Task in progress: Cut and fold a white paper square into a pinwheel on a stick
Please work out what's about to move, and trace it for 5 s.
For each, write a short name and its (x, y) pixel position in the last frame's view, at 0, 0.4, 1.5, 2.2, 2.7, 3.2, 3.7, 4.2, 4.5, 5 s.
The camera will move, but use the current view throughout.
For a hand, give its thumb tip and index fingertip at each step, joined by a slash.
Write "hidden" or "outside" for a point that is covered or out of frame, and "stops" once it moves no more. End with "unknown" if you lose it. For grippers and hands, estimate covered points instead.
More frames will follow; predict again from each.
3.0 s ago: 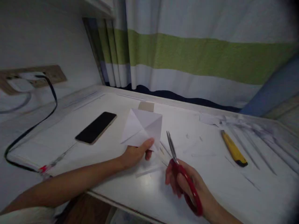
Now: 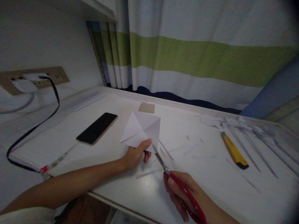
creased white paper square: (142, 130) (142, 130) (143, 129) (143, 130) (144, 130) (144, 131) (146, 132) (147, 132) (147, 132) (149, 134)
left hand: (150, 139)/(148, 158) (150, 139)/(148, 159) (151, 142)/(149, 163) (153, 145)/(148, 166) (154, 144)/(148, 166) (153, 144)/(147, 167) (155, 148)/(146, 168) (154, 148)/(145, 168) (154, 147)/(146, 168) (155, 150)/(146, 170)

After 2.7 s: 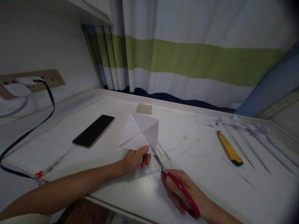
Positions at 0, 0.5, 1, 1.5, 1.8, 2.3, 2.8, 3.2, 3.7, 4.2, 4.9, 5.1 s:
creased white paper square: (141, 131) (141, 132) (143, 133) (144, 133) (144, 134) (146, 136) (146, 137) (146, 138) (148, 139) (148, 140) (149, 141) (149, 142)
left hand: (150, 145)/(145, 167) (150, 145)/(144, 168) (151, 149)/(143, 169) (151, 148)/(142, 170) (151, 148)/(143, 169) (152, 151)/(144, 171) (152, 151)/(144, 172) (153, 153)/(144, 174) (155, 155)/(144, 176) stops
right hand: (164, 177)/(170, 192) (164, 178)/(168, 191) (165, 179)/(167, 190) (162, 179)/(169, 193) (162, 180)/(164, 189) (163, 179)/(165, 188) (160, 180)/(163, 190) (163, 182)/(163, 192) (161, 180)/(162, 190) (163, 182)/(164, 193) (161, 181)/(162, 194) (159, 184)/(160, 194)

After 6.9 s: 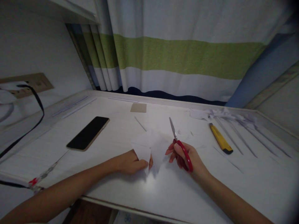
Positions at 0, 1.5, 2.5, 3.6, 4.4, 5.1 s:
creased white paper square: (150, 148) (155, 148) (132, 130) (135, 133) stops
red-handled scissors: (178, 144) (181, 150) (169, 168) (169, 171) stops
left hand: (147, 166)/(147, 172) (160, 163)/(156, 178) (138, 137)/(147, 154) (140, 141)/(146, 160) stops
right hand: (171, 144)/(169, 151) (167, 155)/(172, 157) (163, 167)/(159, 179) (163, 172)/(161, 189) (163, 172)/(165, 191) (162, 172)/(169, 190)

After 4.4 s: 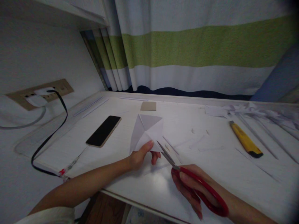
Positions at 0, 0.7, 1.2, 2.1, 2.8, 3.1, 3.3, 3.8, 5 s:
creased white paper square: (146, 132) (146, 132) (146, 132) (146, 133) (148, 134) (148, 134) (148, 134) (149, 134) (151, 138)
red-handled scissors: (183, 172) (182, 172) (181, 173) (179, 173) (179, 173) (178, 174) stops
left hand: (151, 140)/(158, 160) (150, 140)/(158, 159) (150, 140)/(157, 159) (150, 141)/(153, 162) (152, 143)/(152, 166) (152, 143)/(152, 165) (152, 143)/(152, 166) (152, 144)/(152, 166) (155, 147)/(150, 169)
right hand: (177, 173)/(180, 193) (176, 173)/(184, 193) (175, 173)/(186, 196) (173, 174)/(179, 189) (173, 172)/(175, 191) (172, 174)/(179, 194) (171, 174)/(178, 192) (174, 176)/(176, 192) (169, 173)/(175, 190)

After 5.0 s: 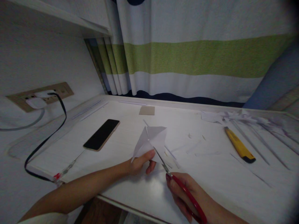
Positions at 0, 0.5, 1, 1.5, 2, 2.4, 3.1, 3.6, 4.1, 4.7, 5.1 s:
creased white paper square: (149, 142) (151, 143) (152, 144) (152, 144) (153, 146) (153, 146) (153, 146) (151, 138) (161, 158) (164, 153) (164, 150)
red-handled scissors: (173, 179) (173, 177) (173, 178) (173, 178) (173, 178) (173, 179) (173, 179) (194, 160) (190, 153) (189, 159) (186, 159)
left hand: (153, 151)/(147, 174) (154, 152)/(144, 174) (155, 153)/(145, 174) (155, 153)/(145, 174) (157, 156)/(145, 175) (158, 156)/(146, 176) (155, 154)/(145, 174) (150, 148)/(141, 165) (155, 166)/(147, 173) (169, 175)/(161, 181) (162, 159)/(160, 176)
right hand: (166, 177)/(172, 195) (171, 178)/(169, 193) (168, 179)/(171, 197) (168, 180)/(171, 193) (168, 179)/(171, 194) (166, 179)/(172, 196) (165, 179)/(171, 195) (180, 161)/(188, 170) (175, 164)/(178, 157) (172, 164)/(180, 165) (172, 164)/(175, 165)

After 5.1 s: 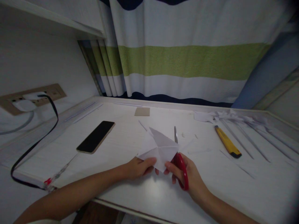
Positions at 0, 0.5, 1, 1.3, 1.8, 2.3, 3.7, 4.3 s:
creased white paper square: (158, 149) (142, 133) (141, 133) (142, 134) (143, 134) (143, 134) (143, 134) (144, 137)
red-handled scissors: (179, 157) (170, 169) (167, 172) stops
left hand: (156, 158)/(154, 174) (143, 143)/(144, 159) (143, 143)/(146, 158) (144, 144)/(147, 160) (144, 144)/(148, 159) (144, 144)/(148, 160) (143, 143)/(148, 160) (145, 146)/(147, 163)
right hand: (165, 162)/(169, 163) (163, 174)/(167, 181) (158, 178)/(165, 185) (158, 176)/(161, 183) (160, 174)/(161, 185) (160, 175)/(167, 187) (159, 175)/(165, 189) (161, 174)/(164, 187)

